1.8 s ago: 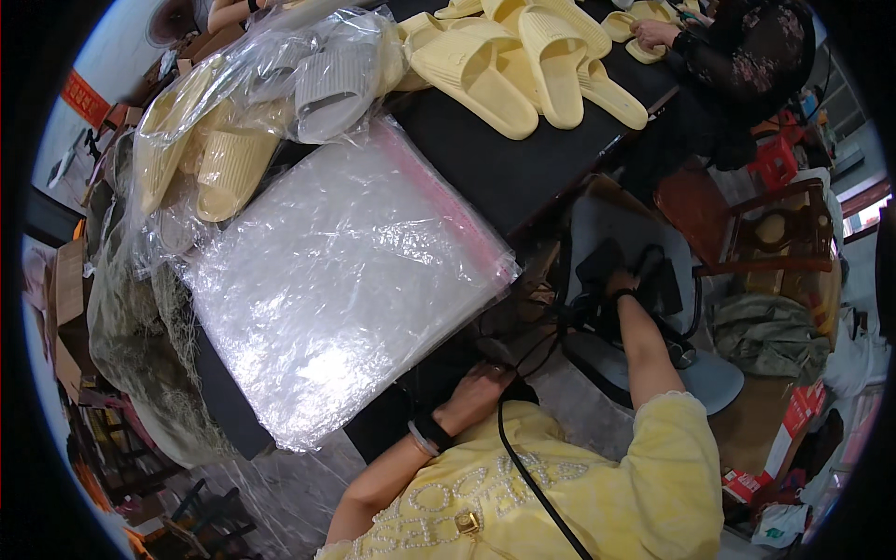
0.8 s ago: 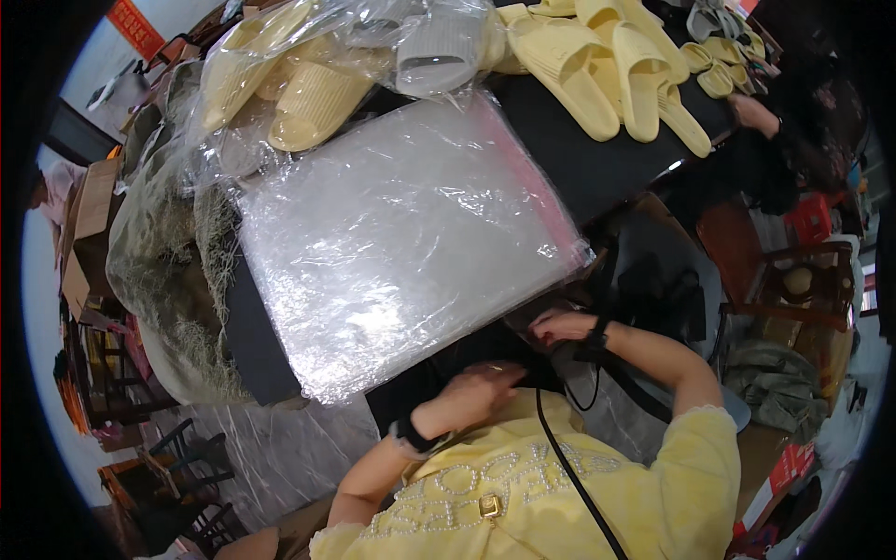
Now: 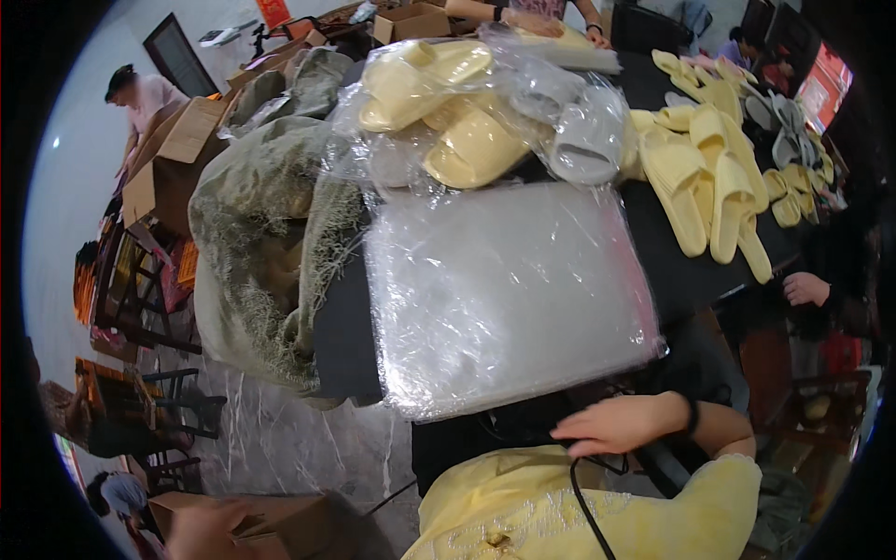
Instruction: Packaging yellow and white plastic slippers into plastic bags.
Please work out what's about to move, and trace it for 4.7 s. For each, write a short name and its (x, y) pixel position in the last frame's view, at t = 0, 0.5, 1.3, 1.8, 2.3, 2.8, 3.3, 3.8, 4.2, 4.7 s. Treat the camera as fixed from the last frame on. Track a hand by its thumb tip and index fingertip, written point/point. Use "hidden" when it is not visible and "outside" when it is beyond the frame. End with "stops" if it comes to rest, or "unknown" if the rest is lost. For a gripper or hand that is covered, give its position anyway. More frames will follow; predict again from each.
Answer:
pair of grey-white slippers: (567, 119) (567, 119) (576, 105) (572, 126) (574, 181) (553, 263) (531, 267) (507, 276) (609, 257) (747, 180)
clear plastic bag: (563, 119) (563, 119) (575, 108) (569, 126) (565, 186) (543, 270) (526, 271) (503, 283) (503, 288) (521, 283)
left hand: (257, 549)/(239, 498) (355, 375)/(341, 328) (477, 390)/(455, 350) (473, 392)/(456, 353) (478, 388)/(453, 350) (425, 363)/(408, 349) (428, 366)/(412, 339) (416, 365)/(402, 329) (407, 393)/(402, 355) (464, 374)/(469, 347)
right hand: (575, 457)/(558, 434) (659, 140)/(670, 141) (624, 149)/(619, 154) (581, 160)/(591, 108) (596, 190)/(611, 118) (631, 234)/(627, 211) (588, 286)/(569, 240) (521, 288)/(524, 268) (625, 258)/(618, 243) (780, 220)/(780, 201)

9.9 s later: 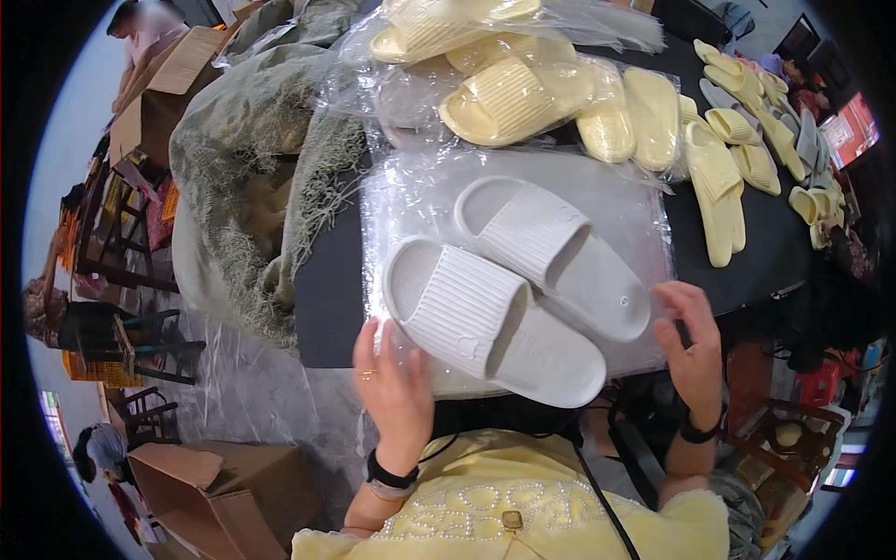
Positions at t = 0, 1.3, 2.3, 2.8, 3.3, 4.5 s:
pair of grey-white slippers: (521, 290) (586, 231) (500, 327) (582, 264) (698, 214) (708, 208)
pair of yellow slippers: (629, 115) (629, 115) (629, 115) (629, 115) (629, 115) (742, 154)
clear plastic bag: (630, 115) (630, 115) (630, 115) (630, 115) (630, 115) (746, 156)
left hand: (415, 358)/(385, 323) (454, 364)/(391, 323) (476, 367)/(461, 330) (496, 348)/(454, 299) stops
right hand: (668, 314)/(682, 280) (599, 225)/(594, 203) (522, 327)/(499, 308) (589, 264)/(588, 246) (707, 210)/(713, 207) (849, 128)/(816, 114)

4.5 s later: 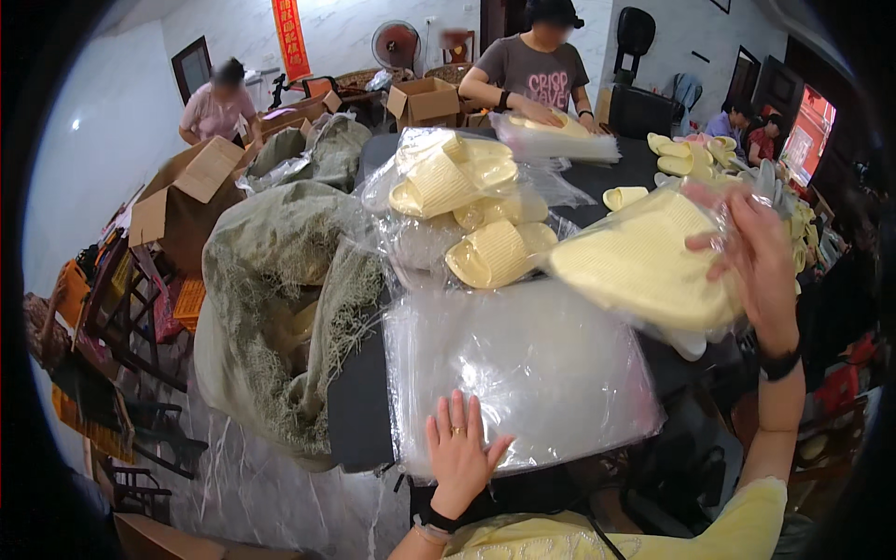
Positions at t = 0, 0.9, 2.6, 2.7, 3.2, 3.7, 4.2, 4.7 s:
pair of yellow slippers: (647, 262) (507, 355) (518, 364) stops
clear plastic bag: (651, 262) (527, 362) stops
left hand: (509, 437)/(471, 402) (462, 447)/(451, 441) (433, 446)/(407, 423) (461, 432)/(434, 400) (479, 428)/(442, 396) stops
right hand: (743, 193)/(717, 197) (644, 290)/(607, 301) (625, 385)/(633, 351) (619, 386)/(629, 354) (624, 378)/(634, 357) (625, 382)/(625, 372) stops

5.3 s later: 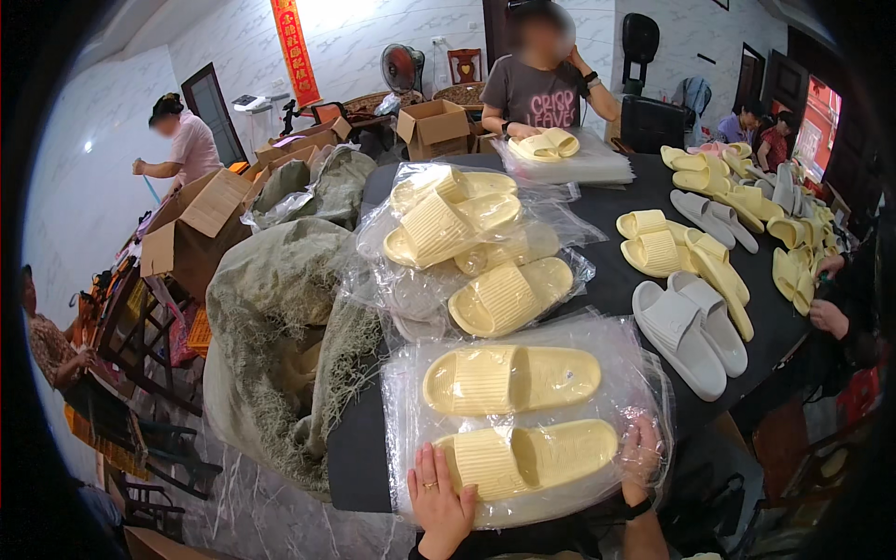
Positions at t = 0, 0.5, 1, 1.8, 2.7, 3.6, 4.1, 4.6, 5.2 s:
right hand: (636, 429)/(634, 419) (635, 429)/(635, 417) (635, 428)/(635, 418) (634, 430)/(633, 422) (679, 416)/(667, 412) unknown

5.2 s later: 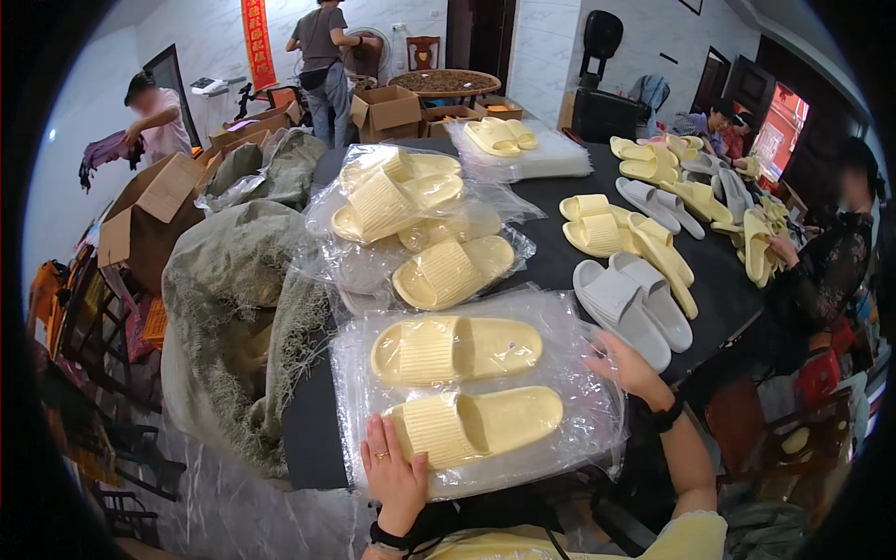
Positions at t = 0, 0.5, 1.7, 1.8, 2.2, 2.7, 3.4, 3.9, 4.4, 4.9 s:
pair of yellow slippers: (465, 388) (465, 388) (465, 388) (465, 388) (465, 388) (459, 389) (621, 355) (480, 432) (585, 378) (431, 414)
clear plastic bag: (480, 392) (481, 389) (481, 391) (480, 394) (483, 390) (468, 395) (475, 400) (379, 391) stops
right hand: (587, 365)/(592, 334) (579, 286)/(575, 284) (563, 369)/(561, 368) (564, 371)/(561, 369) (567, 364)/(566, 341) (484, 414)/(465, 375) (636, 351)/(634, 346) (542, 448)/(523, 413) (591, 370)/(596, 365) (451, 418)/(456, 411)

